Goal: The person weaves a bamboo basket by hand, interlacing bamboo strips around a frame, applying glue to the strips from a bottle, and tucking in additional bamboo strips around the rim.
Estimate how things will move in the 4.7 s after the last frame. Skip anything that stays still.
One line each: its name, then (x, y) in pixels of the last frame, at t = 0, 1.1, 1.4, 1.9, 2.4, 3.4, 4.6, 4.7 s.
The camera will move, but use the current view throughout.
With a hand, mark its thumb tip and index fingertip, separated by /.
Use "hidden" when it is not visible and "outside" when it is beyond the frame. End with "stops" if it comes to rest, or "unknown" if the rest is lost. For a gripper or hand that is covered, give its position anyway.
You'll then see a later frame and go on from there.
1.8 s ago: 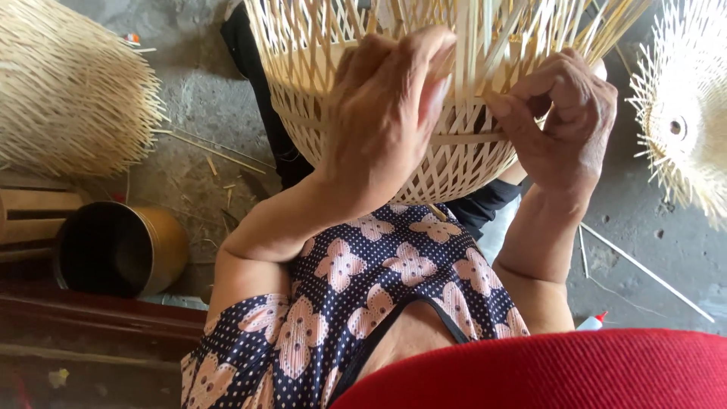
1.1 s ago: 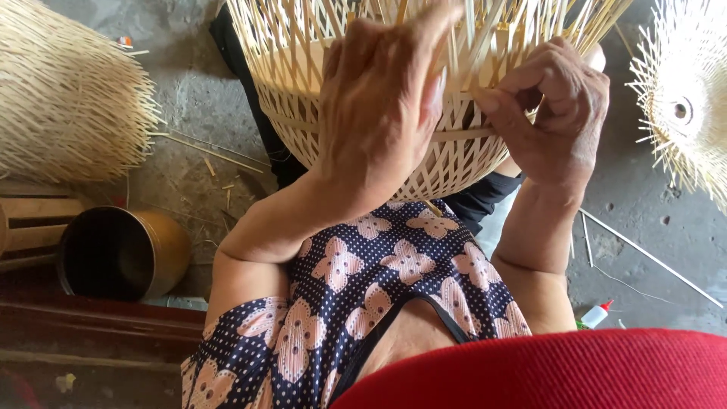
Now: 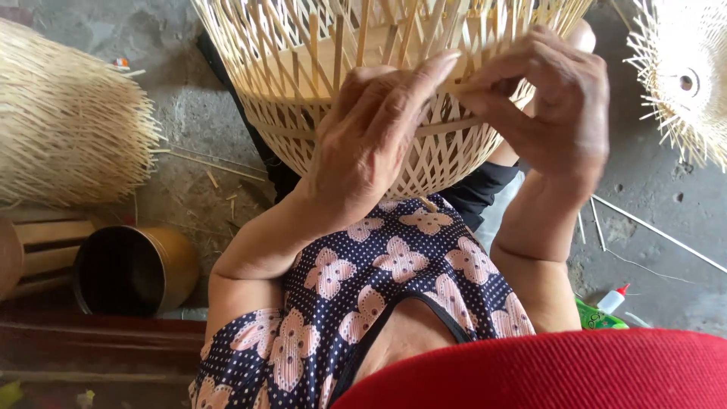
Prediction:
left hand: (426, 104)/(438, 66) (443, 98)/(442, 87) (440, 94)/(435, 84) (446, 98)/(442, 87) (454, 92)/(437, 80) (451, 101)/(448, 71) (212, 83)/(178, 50) (201, 87)/(191, 56)
right hand: (469, 87)/(488, 85) (479, 93)/(498, 76) (470, 92)/(487, 66) (462, 81)/(481, 59) (488, 119)/(500, 105) (517, 127)/(560, 74) (546, 100)/(602, 5) (544, 102)/(596, 10)

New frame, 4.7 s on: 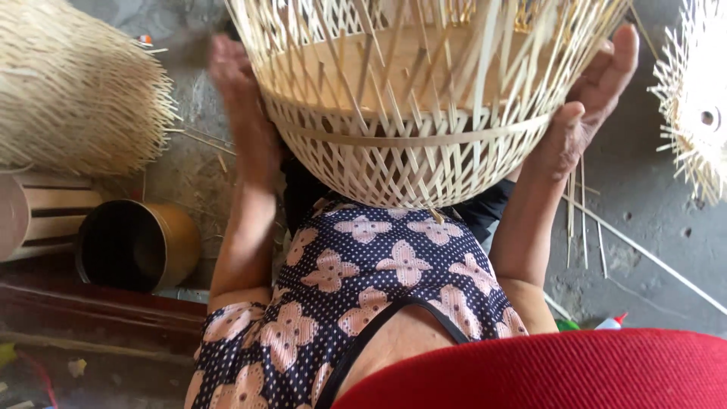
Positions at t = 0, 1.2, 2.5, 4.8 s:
woven bamboo basket on wooden mould: (415, 97) (435, 98) (435, 84) (445, 84)
left hand: (225, 70)/(219, 39) (334, 131)/(278, 32) (379, 131)/(350, 80) (364, 126)/(326, 95)
right hand: (566, 116)/(630, 28) (566, 142)/(640, 56) (555, 133)/(696, 54) (629, 89)/(701, 62)

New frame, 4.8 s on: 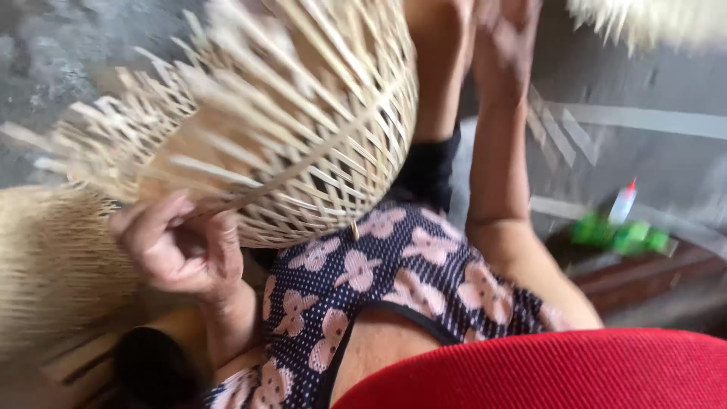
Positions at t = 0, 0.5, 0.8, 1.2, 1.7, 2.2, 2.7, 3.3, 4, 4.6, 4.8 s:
woven bamboo basket on wooden mould: (278, 131) (274, 116) (263, 111) (233, 136) (186, 176) (176, 183) (170, 192) (166, 195) (145, 211) (180, 193) (185, 189)
long flat bamboo strip: (642, 119) hidden hidden hidden hidden (513, 40) (492, 64) (455, 58) (432, 41) (399, 45) (401, 49)
left hand: (223, 207)/(176, 200) (225, 221)/(164, 210) (212, 210)/(148, 201) (227, 229)/(179, 206) (228, 225)/(175, 216) (238, 229)/(166, 217) (237, 232)/(171, 218) (240, 231)/(168, 225) (231, 239)/(138, 253) (245, 226)/(156, 249) (253, 219)/(183, 235)

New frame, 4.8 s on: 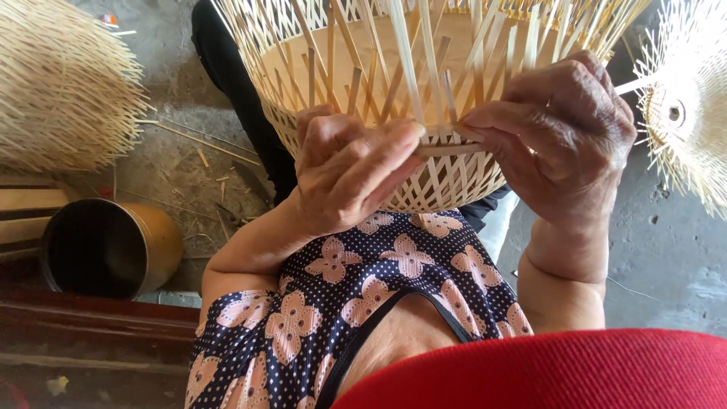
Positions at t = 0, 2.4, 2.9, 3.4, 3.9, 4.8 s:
woven bamboo basket on wooden mould: (415, 93) (469, 72) (401, 77) (341, 73) (336, 72) (346, 64)
glue bottle with red nozzle: hidden (633, 265) (592, 165) (523, 137) (585, 138) (544, 138)
long flat bamboo strip: (630, 86) hidden (625, 54) (533, 59) (528, 54) (530, 30)
left hand: (430, 157)/(412, 135) (398, 101)/(371, 55) (396, 140)/(374, 114) (392, 143)/(353, 113) (386, 142)/(345, 116) (387, 145)/(365, 111)
right hand: (453, 129)/(472, 111) (658, 239)/(670, 243) (586, 200)/(649, 141) (456, 152)/(492, 103) (514, 151)/(555, 100) (480, 147)/(512, 102)

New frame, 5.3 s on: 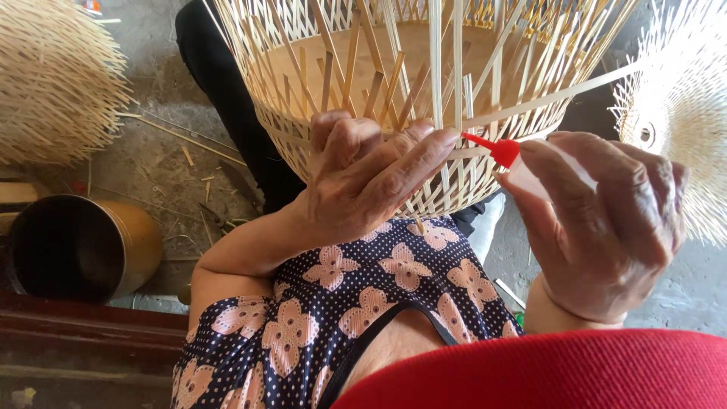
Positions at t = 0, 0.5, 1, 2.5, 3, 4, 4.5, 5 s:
woven bamboo basket on wooden mould: (415, 100) (406, 104) (397, 105) (395, 108) (405, 112) stops
glue bottle with red nozzle: (534, 170) (534, 175) (517, 168) (512, 143) (503, 128) (594, 146) (557, 156) (575, 143)
long flat bamboo strip: (579, 87) (568, 92) (566, 84) (562, 84) (584, 75) (580, 87) stops
left hand: (436, 169)/(440, 141) (427, 171)/(434, 144) (424, 165)/(430, 141) (432, 162)/(429, 135) (433, 155)/(434, 125) (436, 164)/(430, 140) (436, 164)/(434, 139) (442, 165)/(442, 134)
right hand: (502, 179)/(530, 150) (506, 181)/(532, 149) (491, 176)/(492, 154) (484, 165)/(493, 132) (477, 158)/(477, 114) (580, 162)/(659, 112) (525, 161)/(577, 144) (558, 153)/(606, 125)

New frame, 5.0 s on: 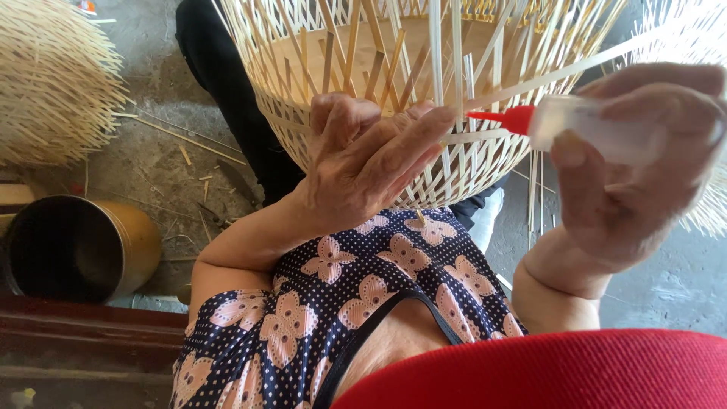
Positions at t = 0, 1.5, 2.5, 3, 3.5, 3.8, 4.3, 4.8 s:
woven bamboo basket on wooden mould: (411, 91) (469, 97) (428, 106) (414, 105) (422, 107) (431, 107) stops
glue bottle with red nozzle: (579, 127) (549, 203) (508, 239) stops
long flat bamboo strip: (585, 64) hidden (590, 88) (553, 117) (547, 114) (573, 116) (624, 103) (625, 99)
left hand: (447, 149)/(449, 113) (411, 142)/(392, 105) (437, 162)/(431, 144) (437, 165)/(426, 142) (416, 100)/(420, 60) (425, 112)/(410, 118) (455, 98)/(435, 50) (446, 107)/(440, 76)
right hand: (564, 134)/(612, 104) (555, 186)/(579, 189) (519, 142)/(546, 109) (472, 137)/(488, 115) (475, 133)/(491, 114) (473, 129)/(490, 118) (469, 132)/(485, 118) (465, 132)/(484, 119)

